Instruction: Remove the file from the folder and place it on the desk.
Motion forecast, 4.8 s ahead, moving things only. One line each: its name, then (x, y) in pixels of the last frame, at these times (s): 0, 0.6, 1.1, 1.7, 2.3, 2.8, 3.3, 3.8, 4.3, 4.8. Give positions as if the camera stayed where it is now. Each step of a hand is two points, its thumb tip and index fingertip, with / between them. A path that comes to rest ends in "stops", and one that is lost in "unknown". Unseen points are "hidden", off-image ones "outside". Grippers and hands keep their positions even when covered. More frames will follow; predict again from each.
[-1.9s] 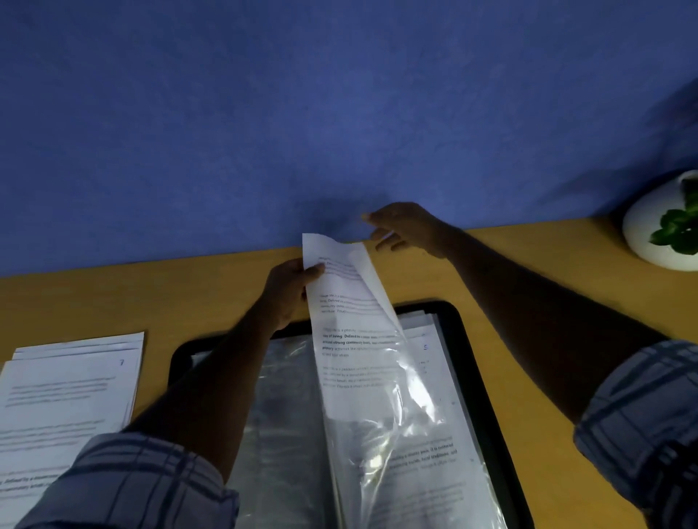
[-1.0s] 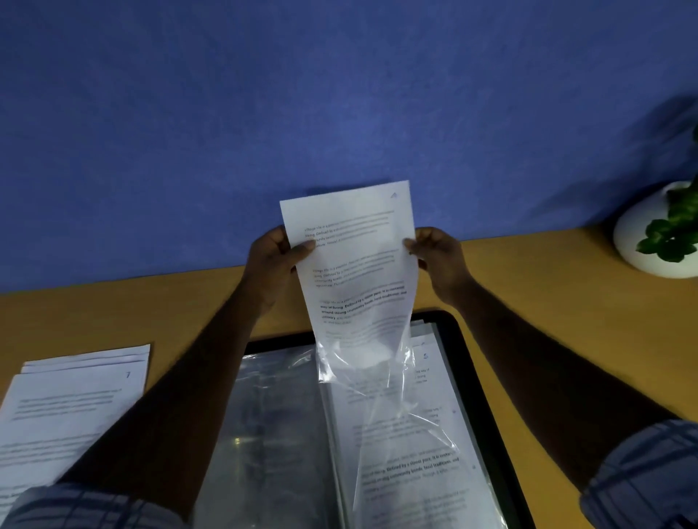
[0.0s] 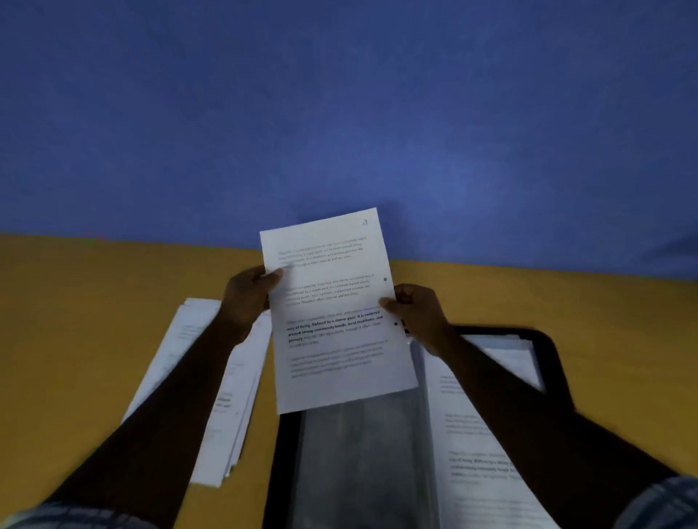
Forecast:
printed paper sheet: (333, 311) (223, 379) (218, 386) (197, 376) stops
clear plastic sleeve: (480, 447) (480, 447) (480, 447) (480, 447) (479, 457) (382, 437) (376, 445) (363, 448) (395, 432) (395, 432)
left hand: (281, 273)/(286, 270) (156, 373)/(158, 363) (153, 381)/(147, 373) (289, 367)/(288, 351) (378, 410)/(374, 379) (357, 356)/(357, 370) (337, 379)/(339, 389) (335, 347)/(331, 349) (427, 369)/(409, 347) (448, 391)/(431, 356)
right hand: (381, 302)/(382, 305) (260, 376)/(259, 376) (237, 384)/(260, 375) (429, 421)/(459, 408) (479, 468)/(500, 461) (337, 499)/(335, 467) (409, 429)/(457, 403) (305, 472)/(324, 411) (437, 405)/(447, 380) (502, 385)/(523, 360)

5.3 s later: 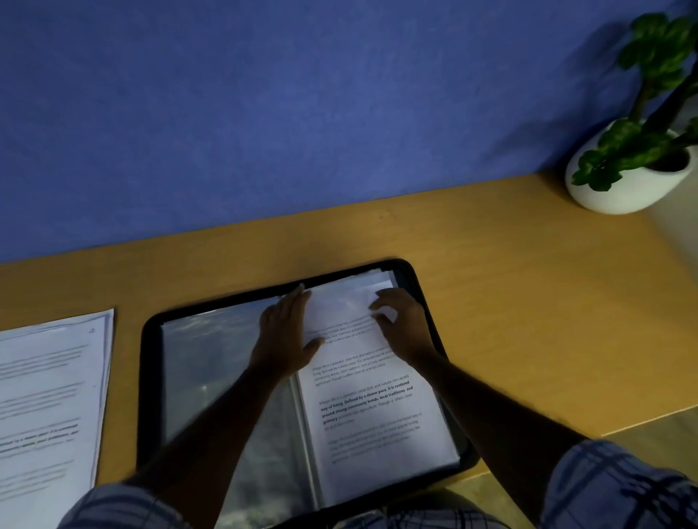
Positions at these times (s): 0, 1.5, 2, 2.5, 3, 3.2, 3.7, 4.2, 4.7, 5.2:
printed paper sheet: (369, 384) (369, 384) (366, 391) (359, 360) (335, 311) (332, 298) (315, 238) (279, 183) (192, 245) (89, 374)
clear plastic sleeve: (369, 382) (366, 386) (366, 386) (368, 382) (352, 372) stops
left hand: (322, 338)/(306, 295) (341, 301)/(335, 299) (335, 293)/(338, 297) (346, 280)/(338, 281) (307, 227)/(303, 227) (303, 216)/(307, 208) (293, 163)/(277, 140) (251, 208)/(251, 205) (153, 254)/(152, 262) (27, 371)/(34, 373)
right hand: (377, 315)/(373, 307) (390, 310)/(398, 293) (389, 312)/(395, 292) (382, 328)/(389, 313) (361, 290)/(376, 276) (335, 238)/(357, 226) (322, 201)/(330, 199) (305, 162)/(310, 153) (221, 240)/(228, 212) (148, 346)/(154, 339)

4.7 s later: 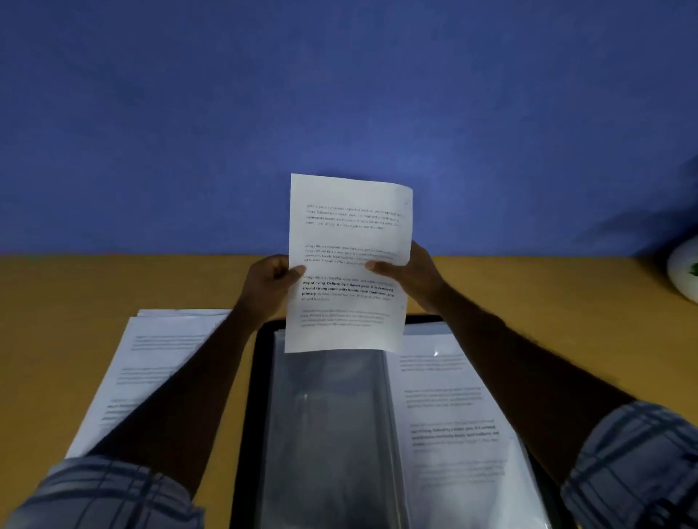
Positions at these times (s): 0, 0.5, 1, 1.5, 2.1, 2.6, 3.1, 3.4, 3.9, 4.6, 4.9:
printed paper sheet: (348, 267) (243, 356) (175, 399) (185, 397) (155, 387) stops
clear plastic sleeve: (458, 428) (458, 428) (458, 428) (458, 428) (458, 428) (458, 428) (388, 440) (362, 437) (345, 430) (323, 433) (323, 433)
left hand: (302, 269)/(304, 276) (181, 346)/(185, 349) (101, 391)/(96, 385) (141, 402)/(114, 372) (272, 383)/(256, 344) (357, 414)/(349, 369) (371, 383)/(359, 363) (377, 393)/(354, 378) (329, 397)/(330, 409) (338, 352)/(325, 345) (386, 374)/(378, 348)
right hand: (367, 268)/(372, 246) (274, 346)/(277, 342) (212, 382)/(217, 382) (206, 404)/(216, 361) (372, 404)/(409, 376) (443, 447)/(500, 444) (390, 445)/(391, 418) (356, 454)/(346, 429) (394, 435)/(414, 392) (347, 425)/(356, 389) (450, 363)/(489, 350)

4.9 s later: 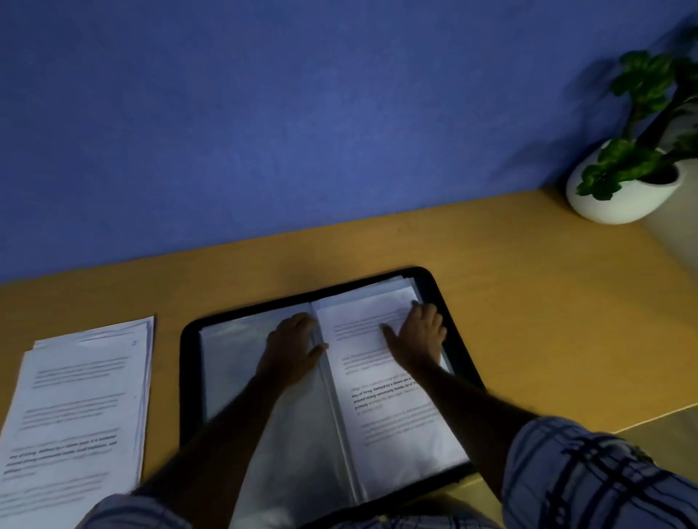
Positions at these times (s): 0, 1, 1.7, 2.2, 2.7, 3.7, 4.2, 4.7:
printed paper sheet: (387, 387) (387, 387) (387, 387) (387, 387) (392, 385) (380, 343) (369, 320) (369, 300)
clear plastic sleeve: (387, 385) (399, 382) (399, 388) (401, 383) (398, 385) (395, 369) (388, 364) (388, 364)
left hand: (322, 347)/(312, 323) (359, 293)/(358, 292) (351, 302)/(352, 304) (356, 299)/(354, 283) (357, 310)/(356, 291) (339, 268)/(338, 263) (331, 252)/(323, 259) (328, 251)/(324, 255)
right hand: (383, 322)/(418, 301) (419, 307)/(421, 294) (415, 317)/(420, 317) (391, 297)/(405, 279) (370, 302)/(363, 294) (358, 274)/(355, 265) (362, 243)/(373, 250) (372, 228)/(378, 233)

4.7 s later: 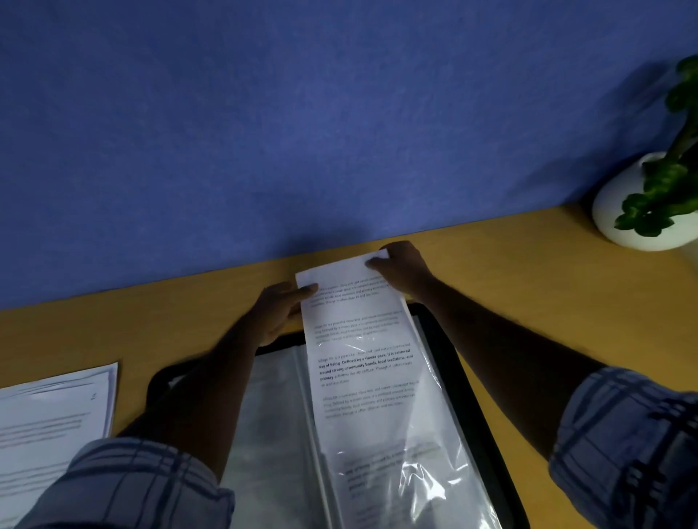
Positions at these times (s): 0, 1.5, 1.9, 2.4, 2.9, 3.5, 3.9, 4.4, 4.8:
printed paper sheet: (365, 351) (280, 291) (192, 389) (66, 494) (56, 491) (44, 469) stops
clear plastic sleeve: (398, 431) (398, 431) (398, 431) (398, 431) (398, 431) (398, 431) (398, 431) (391, 454) (308, 487)
left hand: (318, 288)/(315, 289) (206, 237)/(208, 233) (103, 383)/(107, 382) outside outside outside (160, 447)/(150, 415) (260, 445)/(257, 410) (296, 408)/(296, 415)
right hand: (369, 261)/(377, 266) (334, 253)/(329, 248) (229, 348)/(232, 344) (92, 484)/(99, 461) (59, 480)/(85, 449) (185, 431)/(196, 413) (320, 437)/(354, 406) (375, 443)/(397, 422) (292, 478)/(303, 487)

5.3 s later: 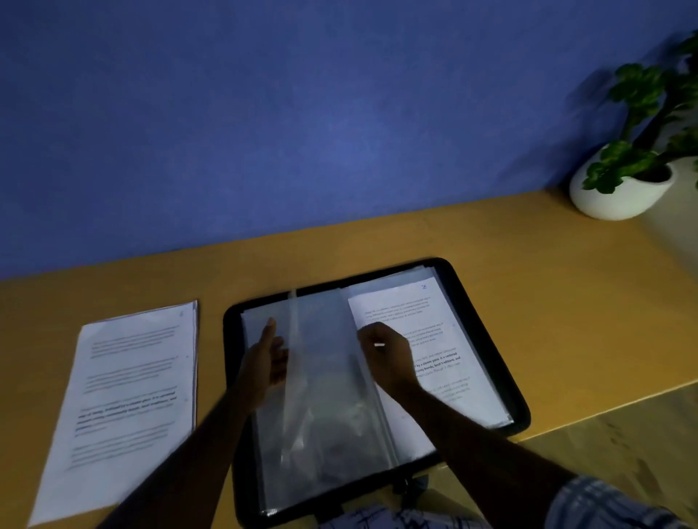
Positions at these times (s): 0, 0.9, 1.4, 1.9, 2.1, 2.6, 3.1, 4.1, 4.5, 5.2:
printed paper sheet: (425, 360) (425, 360) (425, 360) (425, 360) (425, 360) (425, 360) (422, 368) (406, 304) (398, 280) (376, 215)
clear plastic sleeve: (425, 358) (425, 358) (425, 358) (433, 351) (433, 350) (433, 350) (431, 354) (428, 336) stops
left hand: (274, 321)/(292, 342) (341, 338)/(315, 293) (376, 346)/(358, 321) (381, 307)/(360, 278) (388, 293)/(384, 282) (401, 296)/(385, 297) (397, 299)/(391, 290) (382, 246)/(379, 246) (365, 233)/(343, 235) (334, 204)/(331, 198)
right hand: (362, 338)/(353, 338) (397, 327)/(421, 290) (419, 311)/(422, 301) (433, 294)/(437, 291) (433, 291)/(437, 286) (433, 295)/(440, 278) (439, 296)/(447, 276) (406, 242)/(412, 239) (401, 223)/(402, 225) (399, 212)/(399, 208)

